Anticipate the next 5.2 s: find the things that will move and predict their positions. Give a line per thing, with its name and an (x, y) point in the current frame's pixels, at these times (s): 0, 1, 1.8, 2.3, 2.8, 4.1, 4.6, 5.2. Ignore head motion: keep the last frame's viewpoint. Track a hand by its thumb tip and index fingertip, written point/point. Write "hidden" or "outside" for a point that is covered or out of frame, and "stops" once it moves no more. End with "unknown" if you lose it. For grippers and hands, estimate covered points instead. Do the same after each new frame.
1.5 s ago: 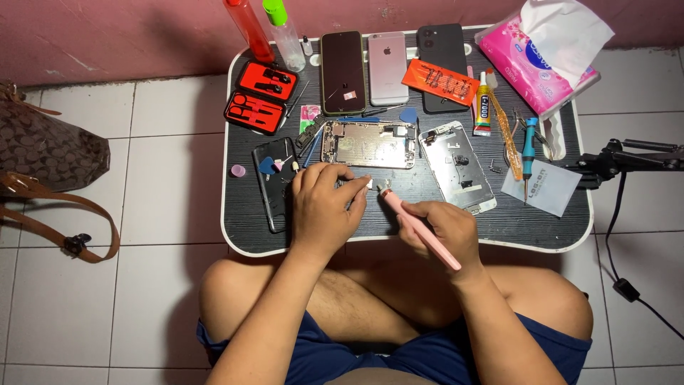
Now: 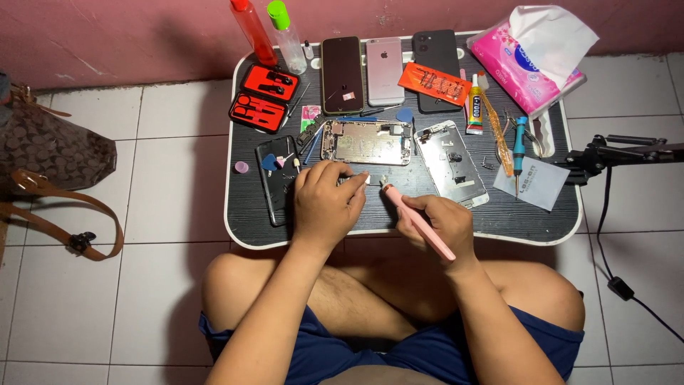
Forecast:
pink pen-shaped soldering tool: (418, 222) (418, 211) (425, 218) (429, 215) (445, 215) (436, 254) (430, 256) (434, 251)
small phone logic board: (369, 180) (370, 176) (368, 183) (373, 183) (377, 183) (369, 205) (378, 210) (381, 208)
left hand: (361, 183)/(365, 179) (365, 177)/(365, 173) (364, 186)/(366, 178) (369, 185)/(371, 179) (369, 187)/(374, 180) (366, 219)/(367, 192) (365, 214)/(369, 191) (367, 213)/(372, 197)
right hand: (402, 208)/(407, 203) (398, 200)/(403, 191) (395, 200)/(396, 190) (397, 197)/(400, 189) (415, 194)/(419, 185) (401, 232)/(406, 220) (395, 235)/(404, 228) (400, 233)/(408, 226)

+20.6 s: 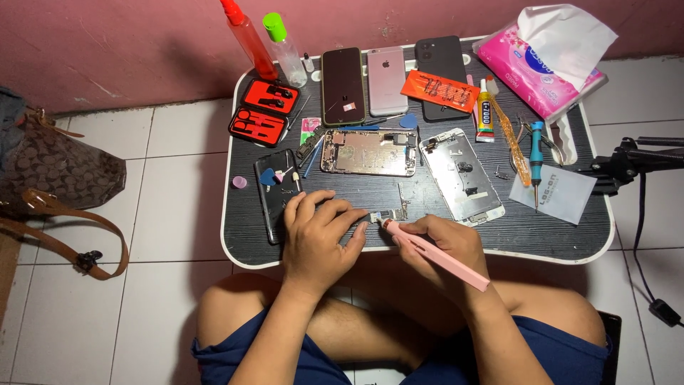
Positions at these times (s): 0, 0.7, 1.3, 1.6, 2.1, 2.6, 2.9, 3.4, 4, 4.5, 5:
right hand: (403, 241)/(406, 234) (404, 243)/(407, 235) (412, 240)/(417, 223) (410, 239)/(412, 229) (408, 238)/(410, 230) (409, 238)/(410, 229) (409, 239)/(411, 230) (410, 238)/(412, 228) (411, 235)/(413, 226) (410, 238)/(413, 228) (411, 243)/(411, 234)

